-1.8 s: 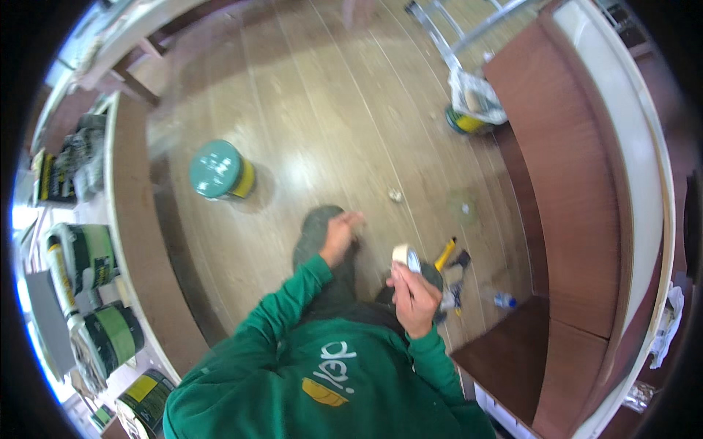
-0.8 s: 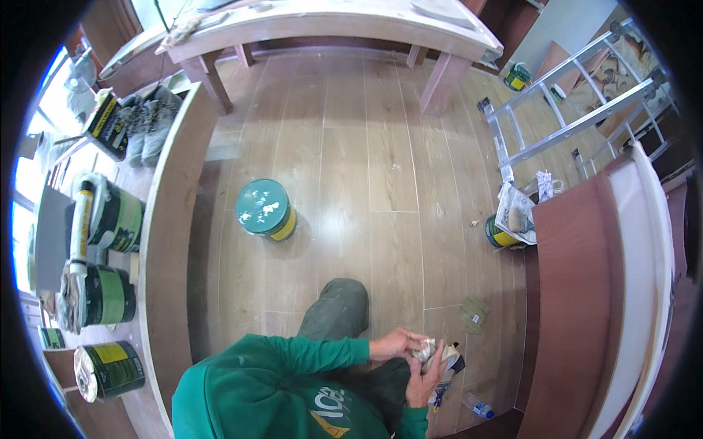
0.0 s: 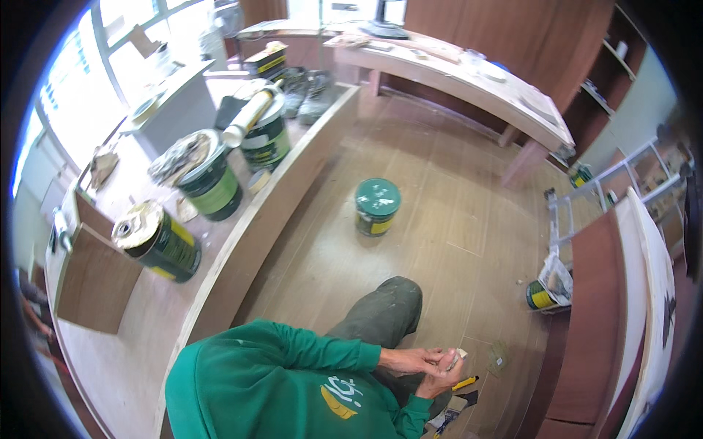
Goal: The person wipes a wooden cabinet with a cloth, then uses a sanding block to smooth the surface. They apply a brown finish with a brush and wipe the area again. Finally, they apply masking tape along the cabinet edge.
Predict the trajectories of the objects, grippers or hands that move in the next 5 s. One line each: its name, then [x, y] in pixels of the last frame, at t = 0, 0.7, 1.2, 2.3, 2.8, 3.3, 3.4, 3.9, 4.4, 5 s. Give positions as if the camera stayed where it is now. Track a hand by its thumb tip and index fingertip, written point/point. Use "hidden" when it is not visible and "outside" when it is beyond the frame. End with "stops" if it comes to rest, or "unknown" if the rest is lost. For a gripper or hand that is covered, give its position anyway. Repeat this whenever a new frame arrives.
masking tape roll: [451, 361] [447, 354] [437, 356] [415, 366] [447, 355] [436, 363] [428, 360] [432, 396] [419, 402] [425, 395]
crumpled wad of masking tape: [459, 353] hidden hidden [393, 303] [426, 346] [415, 354] [409, 351] hidden hidden hidden
left hand: [442, 376]/[453, 351] [447, 371]/[455, 347] [434, 363]/[452, 339] [407, 256]/[415, 276] [415, 340]/[426, 329] [415, 342]/[420, 354] [408, 342]/[416, 345] [354, 293]/[346, 302] [346, 313]/[345, 315] [348, 314]/[346, 309]
right hand: [451, 350]/[448, 353] [469, 351]/[445, 330] [459, 345]/[440, 341] [432, 356]/[432, 347] [417, 353]/[436, 341] [407, 358]/[424, 353] [397, 355]/[420, 351] [429, 387]/[432, 388] [420, 390]/[419, 392] [421, 384]/[424, 386]

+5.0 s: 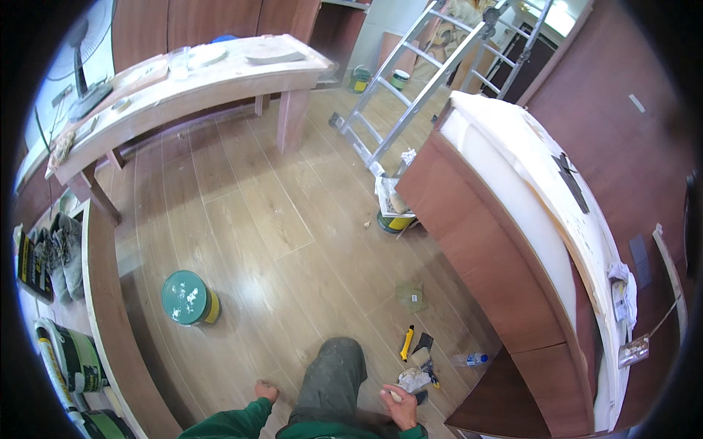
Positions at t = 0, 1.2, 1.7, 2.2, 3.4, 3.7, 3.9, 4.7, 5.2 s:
masking tape roll: [394, 395] [396, 394] [392, 412] hidden [578, 432] outside outside outside outside
left hand: [272, 386]/[267, 382] [323, 200]/[320, 196] [353, 178]/[349, 172] [299, 354]/[298, 350] [494, 435]/[493, 425] [483, 437]/[485, 427] [488, 437]/[491, 428] [502, 431]/[507, 422] outside
right hand: [382, 394]/[385, 390] [387, 389]/[389, 385] [391, 407]/[392, 403] outside [580, 427]/[577, 424] [542, 434]/[542, 434] [524, 438]/[522, 436] outside outside

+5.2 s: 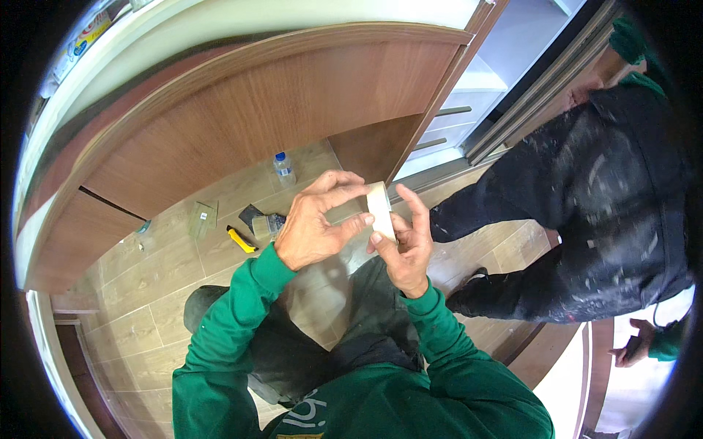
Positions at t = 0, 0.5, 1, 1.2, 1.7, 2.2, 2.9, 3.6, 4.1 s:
masking tape roll: [380, 213] [362, 224] [365, 236] [363, 233] [356, 225] [389, 222] [408, 169] [418, 174] [400, 213]
left hand: [366, 221]/[369, 191] [349, 205]/[353, 198] [371, 203]/[354, 151] [360, 208]/[361, 196] [342, 188]/[349, 179] [415, 129]/[423, 117] [410, 81]/[437, 63] [425, 124]/[432, 119] [407, 140]/[408, 131]
right hand: [375, 233]/[403, 186] [363, 228]/[368, 194] [359, 213]/[350, 214] [357, 213]/[353, 212] [356, 233]/[361, 208] [386, 200]/[383, 185] [409, 135]/[399, 133] [426, 146]/[439, 128] [410, 152]/[416, 134]

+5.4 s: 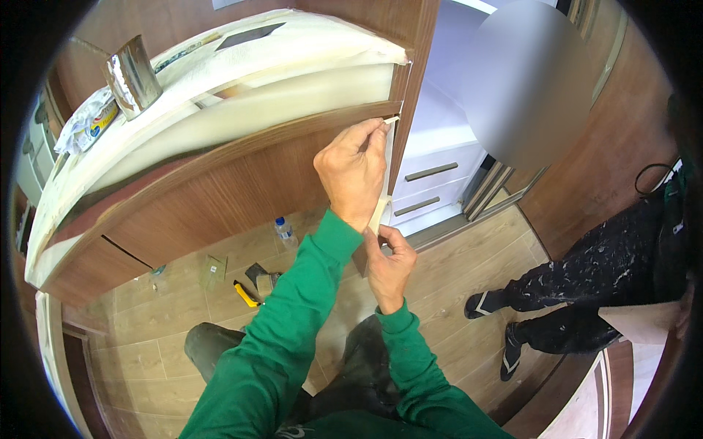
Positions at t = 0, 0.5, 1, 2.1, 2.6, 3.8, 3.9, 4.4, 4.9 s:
masking tape roll: [379, 214] [379, 214] [380, 217] [375, 223] [339, 282] [330, 290] [328, 289] [312, 304] [309, 288]
left hand: [378, 127]/[376, 119] [382, 122]/[378, 120] [381, 123]/[377, 119] [378, 136]/[375, 136] [340, 230]/[337, 226] [323, 271]/[311, 219] [323, 269]/[312, 220] [312, 267]/[303, 223] [310, 265]/[306, 224]
right hand: [364, 229]/[371, 225] [363, 234]/[365, 229] [365, 229]/[369, 227] [362, 235]/[364, 234] [348, 237]/[343, 227] [336, 263]/[370, 215] [335, 266]/[367, 219] [326, 269]/[332, 244] [327, 263]/[326, 254]

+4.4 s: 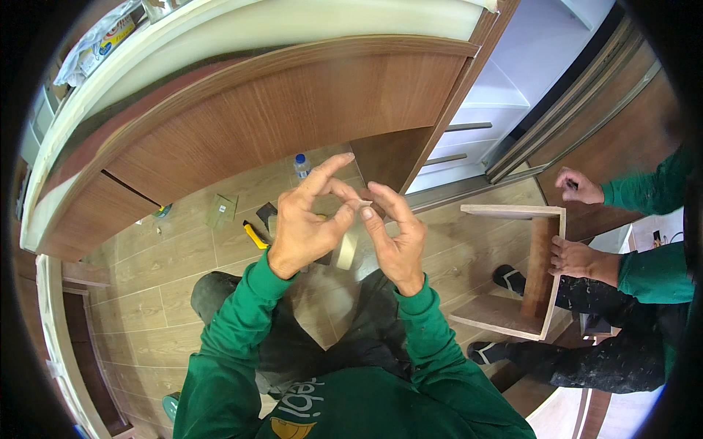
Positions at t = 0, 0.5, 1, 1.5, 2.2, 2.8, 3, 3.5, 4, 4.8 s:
masking tape roll: [347, 248] [346, 230] [344, 240] [344, 235] [343, 226] [344, 224] [346, 230] [354, 237] [342, 237] [345, 241]
torn scrap of masking tape: hidden hidden hidden [349, 174] [332, 151] [327, 147] [321, 135] [326, 135] [323, 137] [322, 139]
left hand: [351, 206]/[349, 156] [350, 204]/[353, 157] [354, 204]/[350, 159] [350, 192]/[348, 166] [349, 196]/[336, 145] [346, 195]/[328, 139] [353, 204]/[323, 129] stops
right hand: [365, 210]/[374, 183] [369, 203]/[368, 193] [368, 205]/[369, 198] [365, 200]/[366, 196] [362, 198]/[365, 189] [367, 205]/[374, 194] [368, 206]/[376, 193] [368, 213]/[380, 195] stops

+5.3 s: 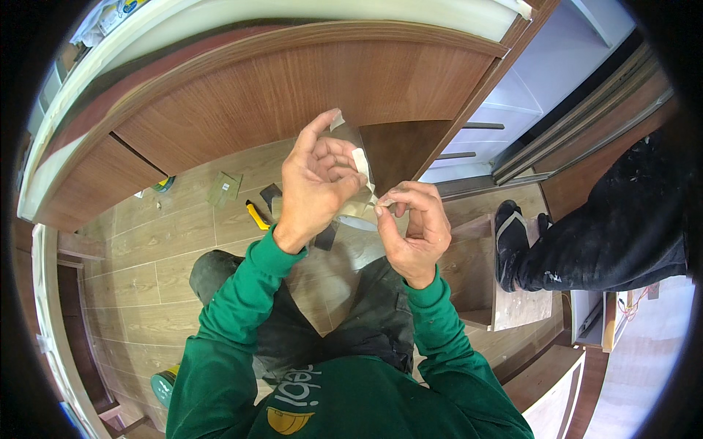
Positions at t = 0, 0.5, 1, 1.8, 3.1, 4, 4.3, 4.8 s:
masking tape roll: [358, 214] [359, 217] [375, 231] [311, 307] [411, 314] [482, 378] [490, 434] [524, 379]
torn scrap of masking tape: [336, 121] [338, 121] [352, 125] hidden hidden hidden hidden hidden
left hand: [362, 177]/[337, 112] [362, 183]/[337, 112] [369, 188]/[346, 119] [152, 246]/[47, 194] [293, 261]/[303, 245] [430, 255]/[448, 240] [566, 366]/[597, 349] [530, 315]/[533, 307]
right hand: [382, 207]/[393, 193] [390, 203]/[404, 187] [390, 213]/[414, 175] [308, 258]/[339, 206] [419, 293]/[469, 261] [489, 361]/[536, 348] [497, 413]/[544, 408] [528, 375]/[565, 374]

